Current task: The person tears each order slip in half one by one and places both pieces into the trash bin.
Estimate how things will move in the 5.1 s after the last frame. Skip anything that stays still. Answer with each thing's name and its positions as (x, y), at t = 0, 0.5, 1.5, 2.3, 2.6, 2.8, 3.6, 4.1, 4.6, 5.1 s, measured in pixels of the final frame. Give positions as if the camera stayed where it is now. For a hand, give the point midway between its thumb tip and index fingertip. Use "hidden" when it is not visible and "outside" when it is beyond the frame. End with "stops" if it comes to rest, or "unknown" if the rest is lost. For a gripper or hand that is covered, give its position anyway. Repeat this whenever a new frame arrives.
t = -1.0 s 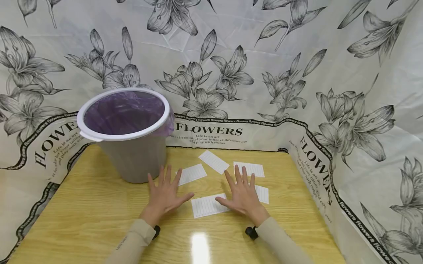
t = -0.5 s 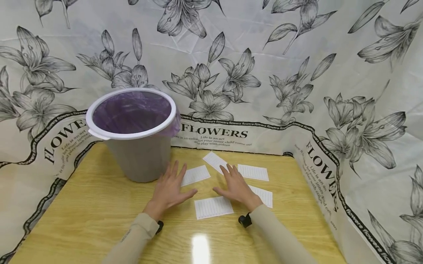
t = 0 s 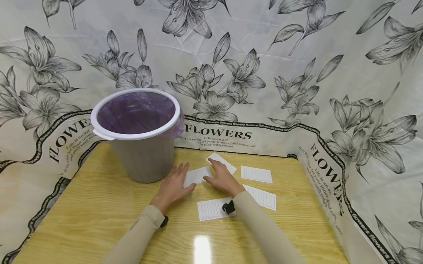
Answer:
white paper order slip: (198, 176) (197, 176) (196, 179) (193, 185) (194, 186) (194, 188) (201, 185) (204, 187) (206, 191) (205, 194)
left hand: (199, 172) (198, 171) (198, 175) (197, 178) (196, 179) (197, 178) (204, 175) (210, 176) (211, 180) (210, 184)
right hand: (213, 167) (208, 166) (205, 172) (204, 181) (202, 181) (203, 182) (208, 175) (213, 178) (213, 182) (212, 185)

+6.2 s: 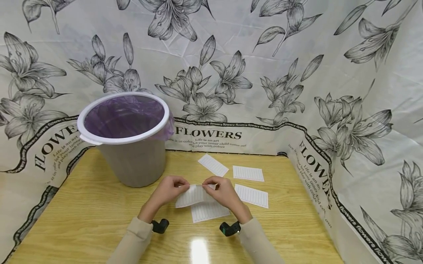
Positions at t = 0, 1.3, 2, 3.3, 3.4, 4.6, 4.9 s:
white paper order slip: (196, 194) (201, 194) (203, 194) (205, 187) (204, 186) (194, 163) (190, 158)
half of a white order slip: hidden (185, 190) (182, 188) (174, 186) (174, 186) (170, 164) (167, 158)
left hand: (197, 186) (191, 186) (187, 185) (179, 176) (179, 175) (175, 154) (172, 149)
right hand: (209, 186) (213, 186) (215, 185) (217, 178) (216, 177) (207, 154) (202, 149)

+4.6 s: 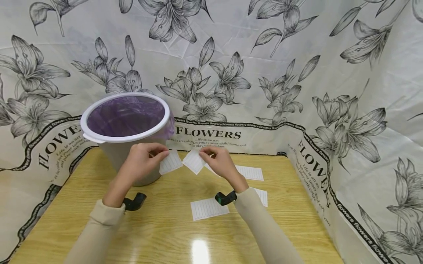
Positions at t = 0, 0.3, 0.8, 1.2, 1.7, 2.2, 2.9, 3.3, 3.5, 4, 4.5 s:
white paper order slip: (194, 161) (190, 156) (183, 150) (176, 142) (168, 131) (159, 121) (152, 112) (147, 110) (147, 111) (144, 116) (145, 117)
half of a white order slip: (171, 162) (167, 156) (162, 148) (158, 140) (144, 128) (124, 122) (113, 114) (111, 116) (109, 118) (110, 118) (113, 117)
left hand: (176, 152) (172, 147) (167, 140) (162, 130) (148, 119) (126, 114) (112, 105) (110, 108) (110, 109) (111, 110) (114, 107)
right hand: (207, 153) (202, 148) (195, 141) (188, 133) (179, 122) (171, 114) (164, 103) (159, 101) (158, 102) (154, 107) (155, 107)

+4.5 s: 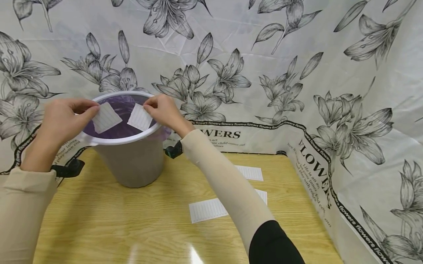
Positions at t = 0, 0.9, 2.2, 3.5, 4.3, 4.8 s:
left hand: (107, 107) (112, 106) (165, 124) (206, 192) (207, 200) (208, 202)
right hand: (151, 107) (159, 105) (190, 114) (218, 188) (218, 198) (217, 199)

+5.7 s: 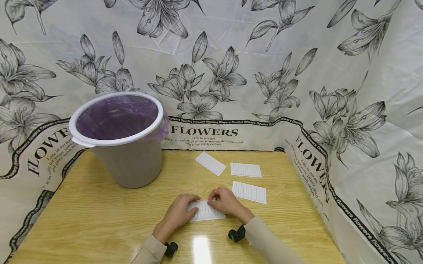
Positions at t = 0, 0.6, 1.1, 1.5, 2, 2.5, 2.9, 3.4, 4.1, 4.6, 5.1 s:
white paper order slip: (206, 210) (204, 213) (202, 213) (199, 213) (198, 215) (197, 214) (196, 212) (196, 211) (205, 210) (207, 210) (208, 207)
left hand: (206, 203) (207, 203) (206, 202) (205, 202) (204, 203) (204, 203) (199, 201) (198, 201) (195, 199) (194, 198) (192, 197)

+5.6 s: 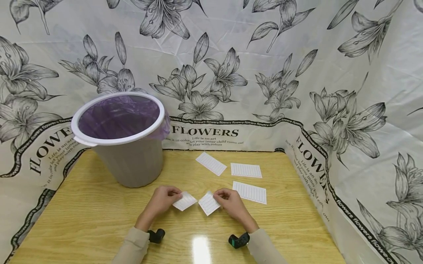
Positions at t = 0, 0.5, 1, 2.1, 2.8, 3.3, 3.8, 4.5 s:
white paper order slip: (210, 203) (212, 201) (213, 200) (209, 194) (201, 187) (196, 184) (193, 181) (185, 169)
half of a white order slip: (184, 201) (182, 200) (180, 199) (176, 195) (166, 186) (159, 181) (155, 174) (145, 161)
left hand: (189, 194) (186, 191) (185, 189) (180, 184) (169, 176) (162, 172) (158, 166) (148, 153)
right hand: (220, 195) (222, 192) (222, 191) (219, 184) (212, 178) (206, 175) (203, 172) (198, 159)

